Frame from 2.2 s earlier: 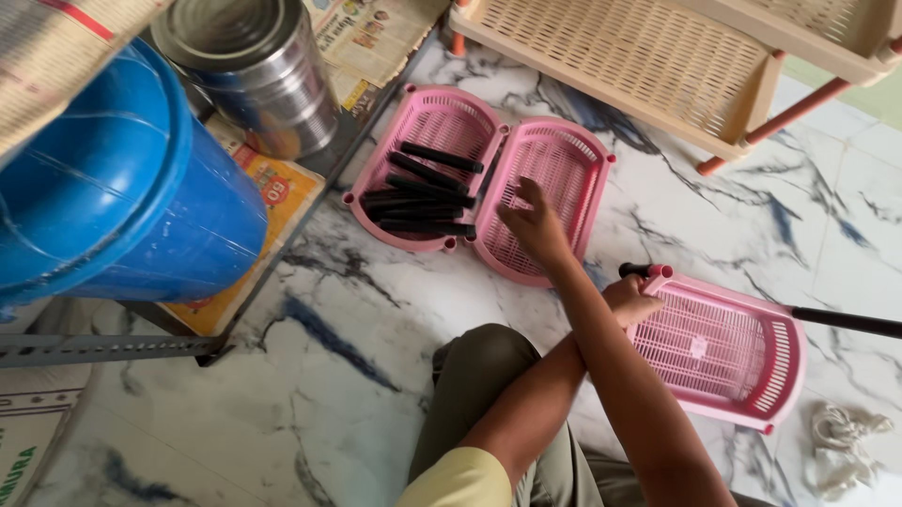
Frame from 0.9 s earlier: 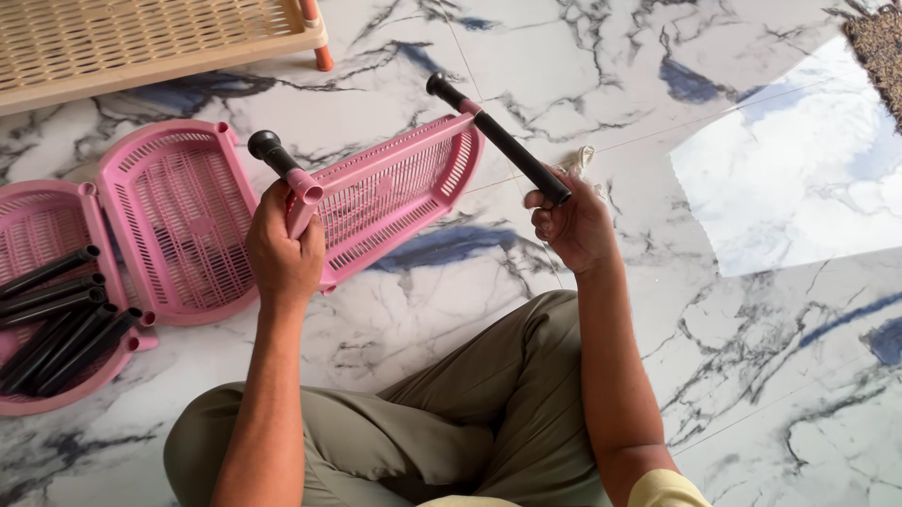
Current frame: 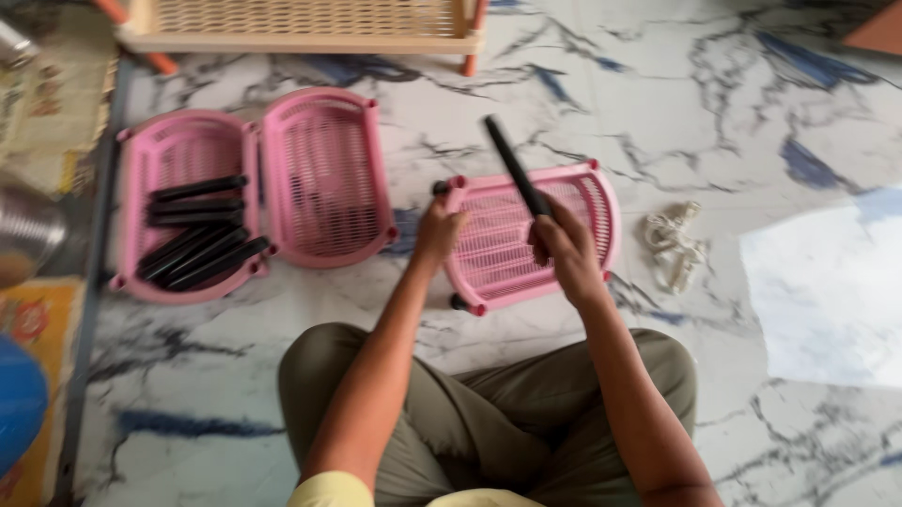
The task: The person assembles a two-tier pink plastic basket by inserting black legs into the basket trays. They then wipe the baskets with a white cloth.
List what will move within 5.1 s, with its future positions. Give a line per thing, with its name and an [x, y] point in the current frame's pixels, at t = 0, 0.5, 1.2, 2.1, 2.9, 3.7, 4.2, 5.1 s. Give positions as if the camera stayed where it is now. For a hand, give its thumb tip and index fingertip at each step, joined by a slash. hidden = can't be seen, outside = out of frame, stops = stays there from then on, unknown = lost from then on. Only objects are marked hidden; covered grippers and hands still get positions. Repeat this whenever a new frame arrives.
pink plastic basket tray: [528, 237] [542, 241] [532, 230] [538, 172] [508, 155] [522, 153] [522, 150] [496, 136]
long black plastic tube: [516, 169] [230, 217] [200, 218] hidden hidden hidden hidden hidden
short black plastic leg: hidden hidden [616, 169] [614, 232] [588, 224] [562, 239] [581, 239] [165, 234]
short black plastic leg: [441, 189] [454, 200] [459, 154] [560, 65] [563, 65] [576, 78] [575, 78] [545, 76]
short black plastic leg: [458, 301] [467, 311] hidden hidden [537, 147] [545, 151] [546, 150] hidden
left hand: [467, 214]/[465, 201] [479, 215]/[469, 207] [463, 208]/[461, 179] [497, 219]/[465, 166] [497, 233]/[502, 205] [504, 239]/[514, 209] [510, 239]/[520, 208] [500, 216]/[489, 162]
right hand: [545, 220]/[536, 195] [292, 201]/[301, 166] [632, 221]/[630, 210] [650, 210]/[628, 210] [574, 233]/[586, 207] [546, 236]/[553, 221] [600, 213]/[568, 218] [248, 208]/[249, 184]

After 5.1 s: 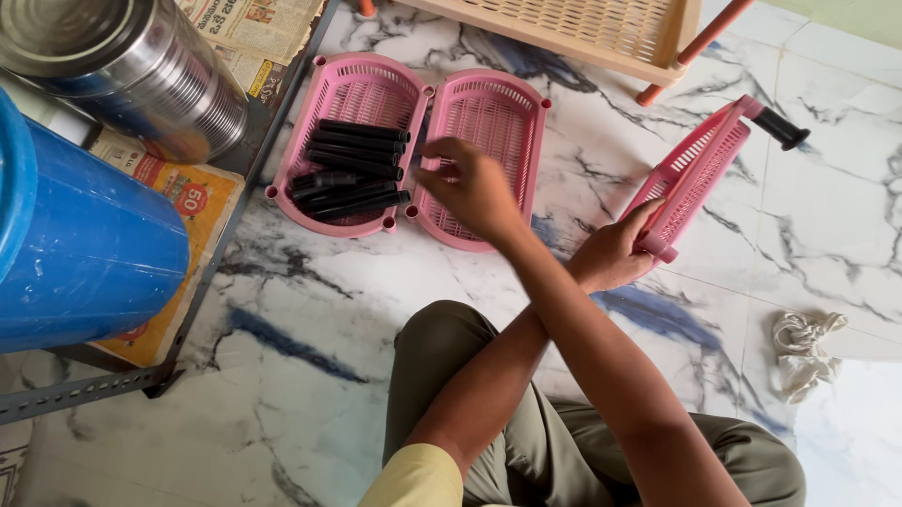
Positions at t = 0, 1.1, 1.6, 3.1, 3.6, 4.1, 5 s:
pink plastic basket tray: [691, 176] [674, 264] [664, 288] [671, 248] [671, 248] [708, 234] [726, 233]
short black plastic leg: [781, 128] [784, 227] [774, 279] [487, 167] [472, 194] stops
short black plastic leg: hidden [734, 275] [715, 300] hidden hidden hidden [853, 204]
left hand: [652, 257]/[661, 198] [660, 276]/[679, 240] [646, 292]/[669, 250] [496, 174]/[485, 165] [616, 202]/[606, 178] [656, 260]/[674, 238] [650, 277]/[682, 224]
right hand: [422, 173]/[428, 149] [815, 284]/[796, 272] [772, 290]/[801, 280] [494, 191]/[503, 187] [725, 257]/[715, 242] [644, 282]/[672, 251] [763, 288]/[762, 262]

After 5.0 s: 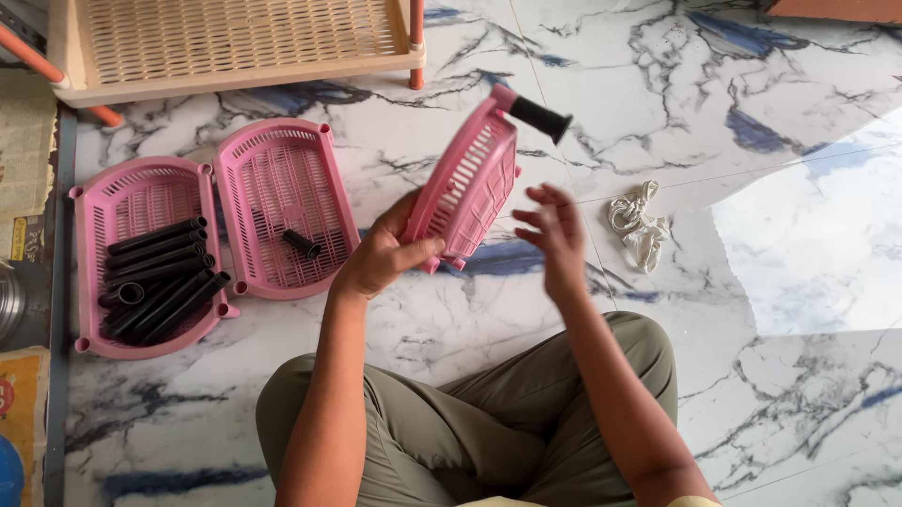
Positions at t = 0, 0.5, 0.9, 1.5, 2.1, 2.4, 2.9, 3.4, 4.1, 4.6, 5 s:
pink plastic basket tray: [468, 183] [476, 207] [446, 217] [447, 194] [441, 193] [444, 198] [450, 214] stops
short black plastic leg: [540, 118] [565, 202] [520, 256] [524, 229] [586, 209] [550, 215] [461, 222] [291, 225] [263, 274] stops
left hand: [439, 246]/[445, 190] [445, 251]/[446, 217] [439, 232]/[449, 214] [445, 234]/[458, 211] [468, 250]/[467, 227] [484, 286]/[482, 260] [448, 232]/[441, 219] [294, 228]/[286, 225] [402, 195]/[442, 202] [455, 238]/[448, 222] [443, 267]/[420, 241]
right hand: [545, 207]/[540, 186] [585, 199]/[549, 208] [506, 266]/[499, 281] [506, 224]/[521, 230] [580, 207]/[569, 203] [554, 217]/[533, 201] [469, 227]/[462, 225] [317, 226]/[318, 226] [418, 246]/[424, 205] [494, 211]/[471, 191] [466, 253]/[463, 212]

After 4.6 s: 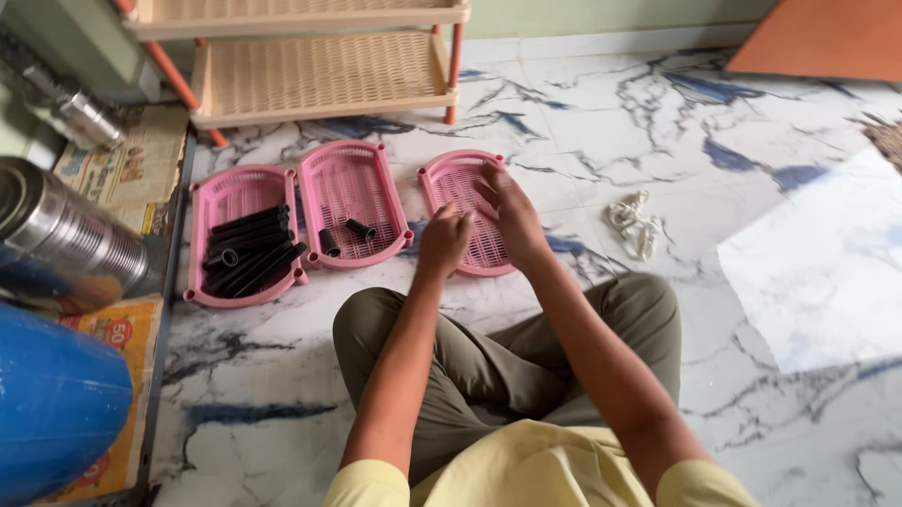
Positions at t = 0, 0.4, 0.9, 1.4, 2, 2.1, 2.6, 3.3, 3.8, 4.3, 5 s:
pink plastic basket tray: [468, 208] [468, 208] [476, 207] [460, 207] [462, 204] [462, 204] [462, 203] [476, 191] [499, 200] [496, 212] [489, 124]
white cloth: [634, 224] [634, 224] [634, 224] [634, 224] [626, 219] [623, 216] [590, 219] [499, 230] [566, 190] [526, 232] [513, 194]
left hand: [473, 209]/[469, 199] [463, 230]/[445, 210] [454, 239]/[441, 221] [464, 238]/[449, 211] [481, 256]/[474, 227] [488, 275]/[485, 245] [482, 272]/[490, 263] [462, 257]/[476, 254] [448, 227]/[445, 190] [440, 227]/[429, 230] [456, 172]/[453, 171]
right hand: [504, 178]/[487, 169] [483, 228]/[480, 194] [492, 273]/[482, 269] [472, 270]/[472, 261] [617, 226]/[652, 217] [613, 228]/[651, 217] [594, 228]/[591, 209] [518, 228]/[502, 218] [583, 193]/[576, 181] [538, 228]/[527, 218] [509, 216]/[501, 197]

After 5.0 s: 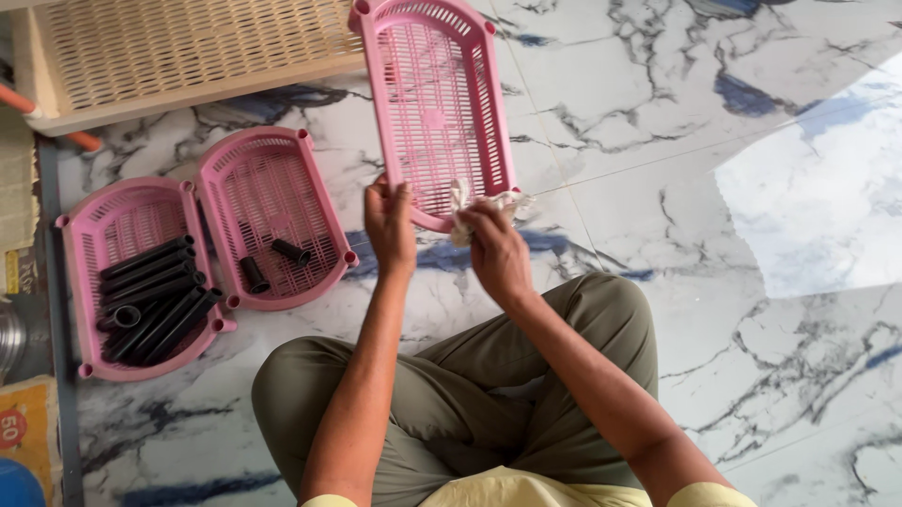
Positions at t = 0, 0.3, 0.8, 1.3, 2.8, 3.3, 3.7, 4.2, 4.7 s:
pink plastic basket tray: [434, 115] [486, 140] [455, 108] [442, 113] [488, 224] [470, 232] [473, 225] [453, 232] [456, 226]
white cloth: [476, 208] [444, 205] [449, 217] [443, 222] [455, 204] [535, 174] [467, 213] [538, 171] [556, 177]
left hand: [402, 186]/[399, 182] [419, 200]/[423, 204] [393, 191]/[387, 194] [381, 188]/[370, 178] [423, 234]/[405, 210] [413, 246]/[402, 215] [409, 242]/[407, 208] [379, 245]/[382, 214] [379, 232]/[382, 203]
right hand: [476, 233]/[462, 213] [446, 240]/[430, 220] [452, 256]/[444, 240] [451, 257]/[438, 248] [422, 250]/[410, 223] [505, 181]/[499, 158] [487, 187]/[476, 171] [564, 148]/[556, 144] [581, 162]/[572, 161]

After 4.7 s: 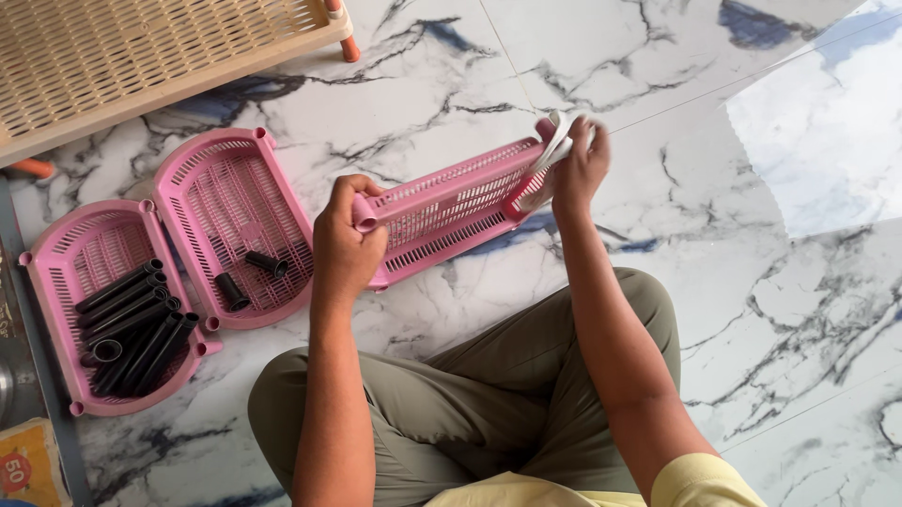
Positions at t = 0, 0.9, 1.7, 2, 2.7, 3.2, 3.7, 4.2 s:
pink plastic basket tray: [451, 208] [427, 206] [453, 138] [462, 162] [498, 174] [432, 126] [441, 157] [403, 183]
white cloth: [554, 145] [500, 204] [489, 155] [489, 139] [405, 207] [405, 237] [416, 235] [441, 212]
left hand: [373, 222]/[372, 193] [358, 210]/[344, 195] [351, 165]/[348, 170] [373, 177]/[366, 183] [382, 182]/[389, 186] [318, 170]/[320, 169] [399, 190]/[380, 166] [330, 182]/[335, 179]
right hand: [579, 126]/[570, 126] [508, 204]/[514, 205] [497, 174]/[500, 140] [499, 178]/[489, 136] [416, 246]/[402, 221] [436, 283]/[415, 248] [405, 262]/[406, 232] [446, 225]/[452, 215]

